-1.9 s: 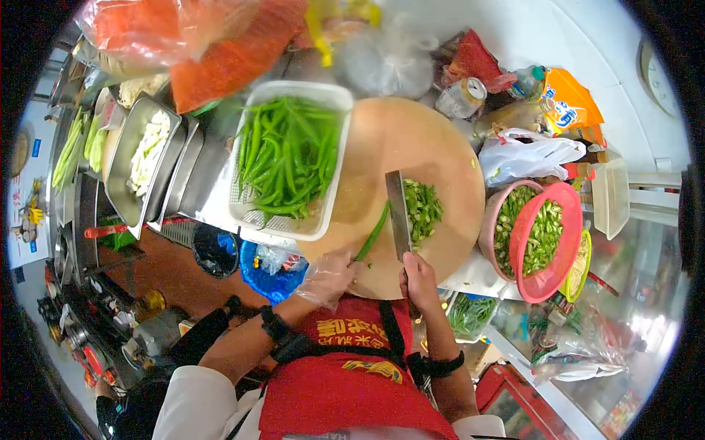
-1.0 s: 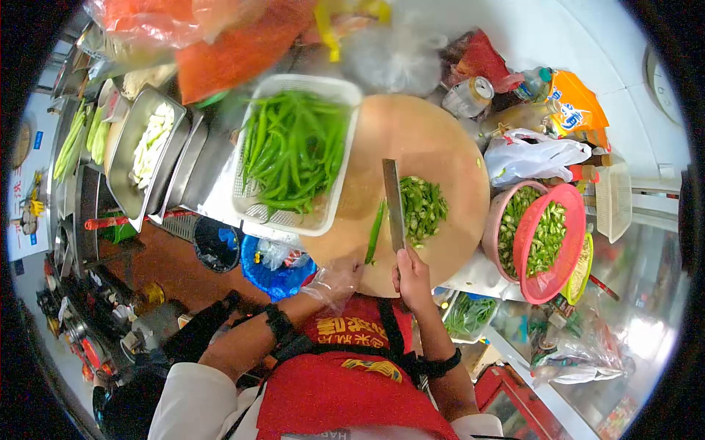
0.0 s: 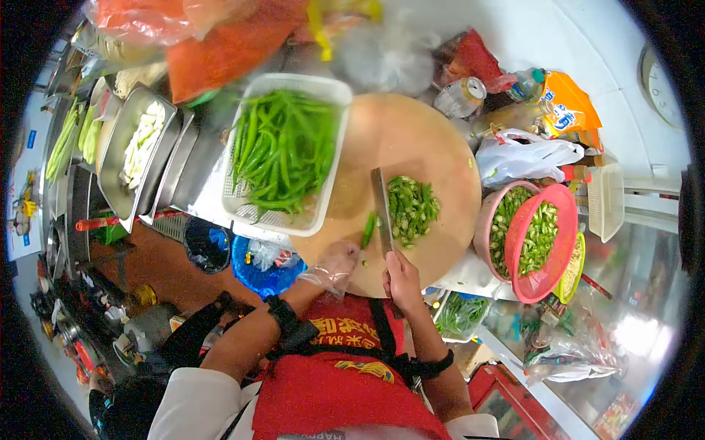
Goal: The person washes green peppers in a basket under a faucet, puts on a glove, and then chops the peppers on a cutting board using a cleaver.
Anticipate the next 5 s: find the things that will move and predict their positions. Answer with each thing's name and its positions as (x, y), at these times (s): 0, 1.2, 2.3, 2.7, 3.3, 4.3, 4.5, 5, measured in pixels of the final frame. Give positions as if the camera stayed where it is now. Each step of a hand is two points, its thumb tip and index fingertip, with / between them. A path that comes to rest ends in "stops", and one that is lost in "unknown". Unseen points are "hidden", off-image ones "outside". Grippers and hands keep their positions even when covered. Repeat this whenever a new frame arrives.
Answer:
steel cleaver: (382, 210) (378, 220) (395, 221) (403, 220) (403, 220) (383, 207) (381, 212) (381, 213)
long green pepper: hidden hidden hidden hidden (271, 167) (367, 235) (368, 232) (368, 228)
left hand: (359, 250)/(359, 253) (365, 243)/(363, 245) (288, 261)/(283, 262) (234, 180)/(231, 173) (264, 194)/(256, 199) (355, 266)/(352, 271) (361, 260)/(350, 271) (359, 253)/(360, 255)
right hand: (390, 253)/(382, 254) (389, 267)/(387, 255) (410, 261)/(404, 272) (411, 258)/(402, 264) (408, 263)/(407, 268) (393, 251)/(387, 244) (390, 253)/(382, 252) (388, 256)/(382, 249)

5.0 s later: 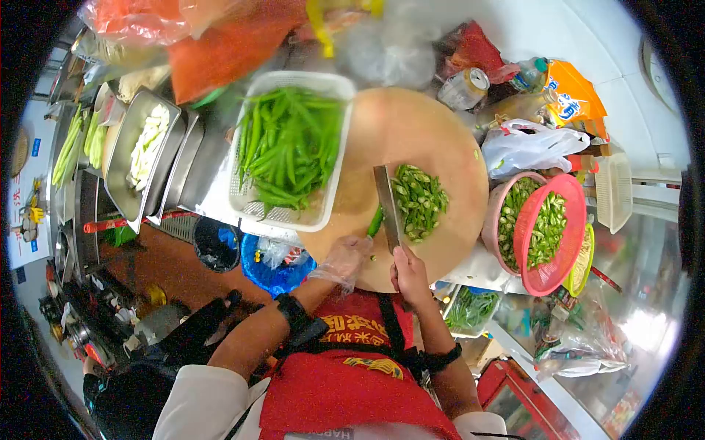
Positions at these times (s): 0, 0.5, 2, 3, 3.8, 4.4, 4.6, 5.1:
steel cleaver: (388, 207) (388, 206) (383, 208) (408, 210) (412, 210) (411, 209) (409, 209) (405, 201)
long green pepper: hidden hidden hidden hidden hidden (299, 130) (380, 222) (376, 226)
left hand: (366, 248)/(368, 250) (371, 234)/(369, 248) (363, 233)/(362, 234) (319, 257)/(314, 254) (268, 116)/(262, 119) (278, 161)/(274, 162) (363, 244)/(361, 242) (357, 253)/(352, 255)
right hand: (395, 250)/(390, 243) (399, 252)/(392, 258) (392, 252)/(388, 247) (420, 248)/(415, 261) (420, 248)/(413, 258) (417, 249)/(413, 249) (416, 249)/(411, 252) (413, 248)/(405, 250)

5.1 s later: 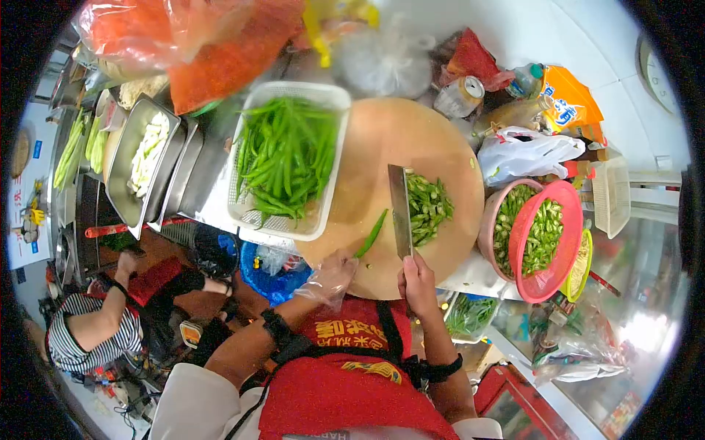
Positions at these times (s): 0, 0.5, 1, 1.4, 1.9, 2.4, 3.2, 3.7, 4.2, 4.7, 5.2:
steel cleaver: (400, 210) (395, 211) (391, 214) (391, 213) (390, 214) (384, 218) (384, 221) (403, 220) stops
long green pepper: hidden hidden hidden hidden hidden hidden hidden hidden (271, 160) (321, 166) (383, 186)
left hand: (353, 261)/(349, 263) (365, 258)/(364, 251) (363, 253)/(362, 254) (366, 250)/(364, 252) (371, 247)/(366, 248) (370, 240)/(370, 239) (362, 241)/(353, 240) (226, 214)/(225, 220) (263, 182)/(254, 178) (299, 175)/(304, 169) (368, 215)/(362, 201)
right hand: (408, 257)/(400, 258) (402, 257)/(395, 264) (399, 257)/(394, 250) (400, 259)/(392, 263) (399, 260)/(393, 272) (393, 264)/(389, 255) (398, 259)/(394, 271) (411, 258)/(403, 262) (408, 260)/(405, 262) (408, 260)/(403, 266) (407, 260)/(404, 260)

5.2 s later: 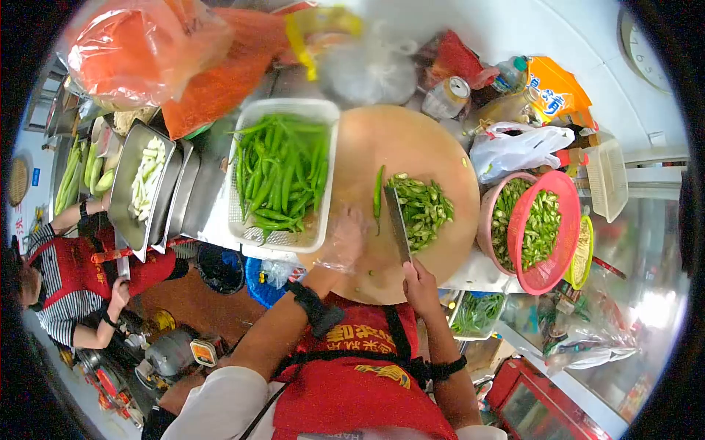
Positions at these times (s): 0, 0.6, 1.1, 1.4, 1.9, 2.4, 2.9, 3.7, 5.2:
steel cleaver: (398, 224) (399, 225) (390, 217) (385, 215) (382, 217) (379, 221) (376, 223) (371, 229) (395, 226)
long green pepper: (378, 194) (375, 206) (370, 240) (370, 237) (370, 236) (372, 237) (371, 235) (369, 238) hidden
left hand: (366, 223)/(359, 209) (367, 231)/(369, 239) (363, 270)/(358, 276) (360, 268)/(355, 270) (359, 265)/(355, 267) (365, 260)/(361, 264) (368, 256)/(367, 255) (360, 248)/(358, 249) (357, 262)/(361, 274)
right hand: (407, 264)/(405, 264) (409, 263)/(405, 266) (401, 259)/(394, 260) (394, 260)/(393, 251) (393, 259)/(391, 252) (394, 261)/(387, 262) (392, 262)/(386, 265) (390, 269)/(386, 264) (406, 264)/(404, 277)

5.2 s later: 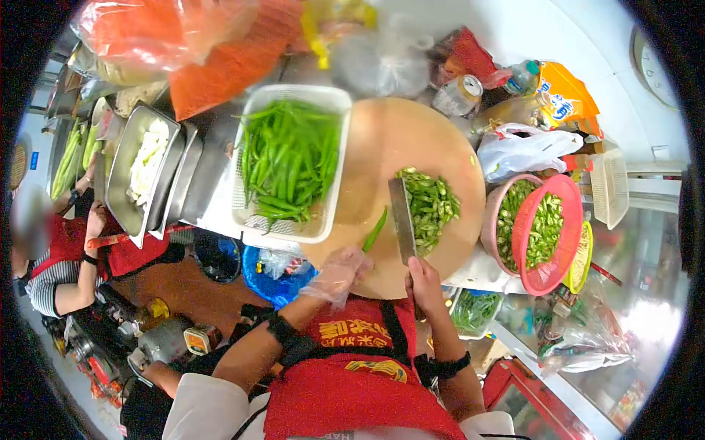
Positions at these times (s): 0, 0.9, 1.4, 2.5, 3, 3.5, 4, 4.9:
steel cleaver: (402, 220) (394, 216) (393, 217) (382, 227) (404, 225) (407, 224) (407, 226) (395, 217)
long green pepper: hidden hidden hidden hidden hidden hidden (317, 198) (377, 236)
left hand: (363, 255)/(366, 267) (378, 255)/(372, 256) (373, 254)/(372, 254) (367, 245)/(368, 238) (322, 265)/(317, 262) (306, 170)/(299, 157) (282, 187)/(289, 181) (369, 268)/(366, 261)
right hand: (412, 259)/(409, 272) (404, 258)/(398, 261) (403, 259)/(397, 266) (400, 266)/(392, 262) (418, 263)/(412, 274) (419, 261)/(411, 272) (416, 263)/(412, 276) (405, 259)/(399, 256)

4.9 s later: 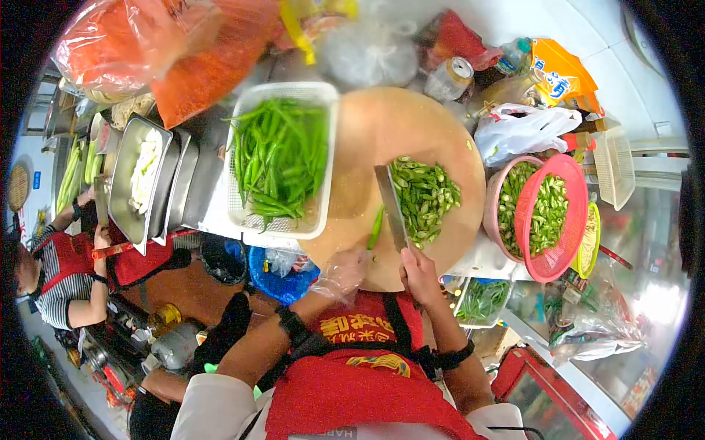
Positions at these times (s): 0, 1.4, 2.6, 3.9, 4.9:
steel cleaver: (391, 208) (386, 215) (409, 213) (406, 212) (396, 209)
left hand: (368, 261)/(365, 254) (377, 238)/(377, 243) (231, 232)/(229, 235) (314, 170)/(309, 157) (363, 253)/(359, 262)
right hand: (404, 250)/(398, 248) (402, 257)/(396, 253) (423, 252)/(415, 262) (414, 253)/(412, 255) (408, 254)/(404, 254)

